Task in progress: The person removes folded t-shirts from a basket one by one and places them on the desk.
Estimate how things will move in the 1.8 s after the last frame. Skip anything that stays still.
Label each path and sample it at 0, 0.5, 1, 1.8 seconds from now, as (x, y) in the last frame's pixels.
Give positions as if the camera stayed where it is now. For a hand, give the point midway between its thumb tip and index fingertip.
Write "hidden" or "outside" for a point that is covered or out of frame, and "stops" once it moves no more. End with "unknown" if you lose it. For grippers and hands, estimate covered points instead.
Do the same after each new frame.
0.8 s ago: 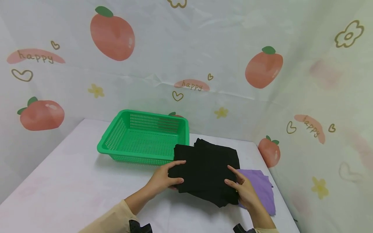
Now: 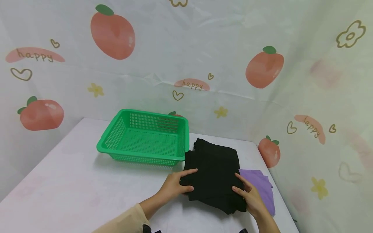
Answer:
folded black t-shirt: (214, 180) (213, 181) (211, 182) (206, 184)
left hand: (194, 181) (194, 184) (192, 184) (186, 183)

